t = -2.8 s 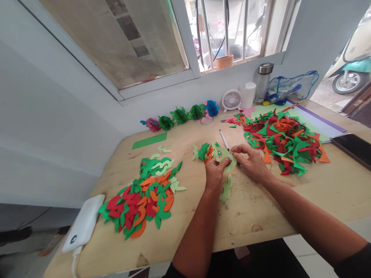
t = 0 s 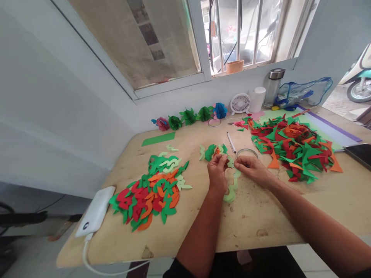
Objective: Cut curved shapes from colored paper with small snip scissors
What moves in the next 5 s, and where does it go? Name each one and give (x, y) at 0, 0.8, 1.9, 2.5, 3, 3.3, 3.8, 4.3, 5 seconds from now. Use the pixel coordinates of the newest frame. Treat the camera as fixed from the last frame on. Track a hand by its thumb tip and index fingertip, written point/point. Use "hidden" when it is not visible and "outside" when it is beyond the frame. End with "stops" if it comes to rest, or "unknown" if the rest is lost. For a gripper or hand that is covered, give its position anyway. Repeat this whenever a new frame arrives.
blue-handled snip scissors: hidden (257, 177) (256, 175) (255, 162) (273, 152) (269, 154) (254, 164) (260, 158) (263, 157)
thin white tape roll: (247, 156) (247, 156) (247, 156) (247, 156) (249, 159) (242, 151) (231, 152) (238, 154) (239, 157)
pale green wavy paper cutout: (231, 164) (216, 150) hidden hidden hidden hidden hidden hidden hidden
left hand: (227, 154)/(226, 160) (219, 153)/(218, 159) (229, 195)/(229, 196) (239, 173)/(241, 171) (251, 168)/(254, 168) (245, 159)/(241, 159) (226, 158)/(223, 145) (241, 165)/(240, 150) (242, 165)/(241, 153)
right hand: (234, 166)/(237, 171) (243, 155)/(240, 158) (248, 159)/(248, 161) (249, 151)/(251, 156) (280, 136)/(276, 141) (273, 138)/(269, 141) (247, 153)/(245, 151) (247, 152)/(245, 149) (248, 157)/(249, 156)

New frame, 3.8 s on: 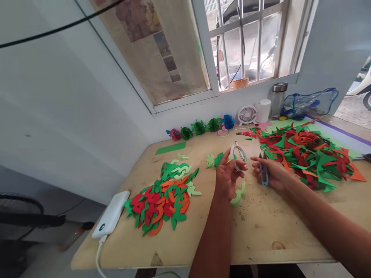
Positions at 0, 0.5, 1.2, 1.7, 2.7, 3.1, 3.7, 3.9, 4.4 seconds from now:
blue-handled snip scissors: (264, 170) (268, 161) (271, 160) (264, 159) (246, 161) (247, 161) (249, 160) (250, 162) (251, 163)
thin white tape roll: (239, 158) (246, 159) (248, 161) (242, 160) stops
left hand: (235, 161)/(231, 150) (250, 169)/(248, 155) (251, 168)/(250, 158) (241, 164)/(237, 158) (241, 164)/(240, 167) (242, 165)/(241, 168) (242, 165)/(241, 168) (241, 164)/(240, 168) (244, 165)/(242, 169)
right hand: (256, 159)/(253, 157) (255, 156)/(253, 154) (256, 160)/(257, 160) (253, 157)/(252, 159) (249, 162)/(248, 171) (248, 162)/(249, 171) (249, 162)/(250, 170) (247, 163)/(250, 171) (246, 164)/(246, 170)

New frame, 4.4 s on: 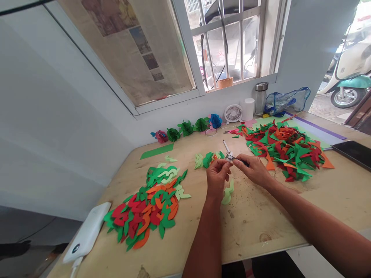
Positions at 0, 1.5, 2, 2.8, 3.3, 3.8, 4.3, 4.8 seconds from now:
left hand: (231, 162)/(230, 166) (233, 163)/(230, 167) (233, 163)/(230, 168) (233, 163)/(231, 167) (233, 163)/(231, 165) (232, 163)/(231, 166) (232, 163)/(231, 166) (226, 161)/(224, 160)

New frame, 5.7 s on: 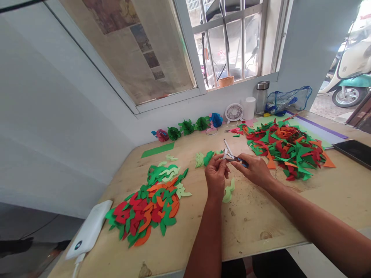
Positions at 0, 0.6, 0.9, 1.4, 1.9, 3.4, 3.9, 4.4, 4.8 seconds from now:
blue-handled snip scissors: (239, 161) (238, 161) (238, 161) (238, 160) (238, 159) (233, 163) stops
thin white tape roll: (227, 154) (228, 154) (228, 154) (228, 154) (230, 153) (239, 154) stops
left hand: (227, 159)/(225, 155) (229, 159)/(223, 151) (229, 159)/(224, 151) (230, 159)/(226, 153) (231, 160)/(225, 154) (223, 161)/(223, 158) (223, 161)/(223, 161) (221, 161)/(218, 158) (224, 162)/(218, 157)

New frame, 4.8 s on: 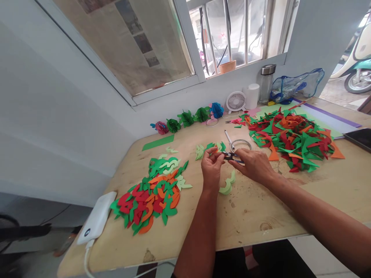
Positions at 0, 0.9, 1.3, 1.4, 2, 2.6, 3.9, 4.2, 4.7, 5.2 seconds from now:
blue-handled snip scissors: (233, 157) (231, 158) (229, 158) (230, 158) (231, 159) (231, 160) (229, 159) (230, 162) (230, 163) (229, 165)
right hand: (230, 160)/(237, 158) (229, 163)/(233, 160) (232, 159)/(231, 158) (232, 158)/(231, 159) (232, 158)/(231, 159) (232, 158)/(230, 159) (233, 158)/(234, 163) (231, 160)/(234, 165) (231, 160)/(233, 166) (230, 163)/(232, 167)

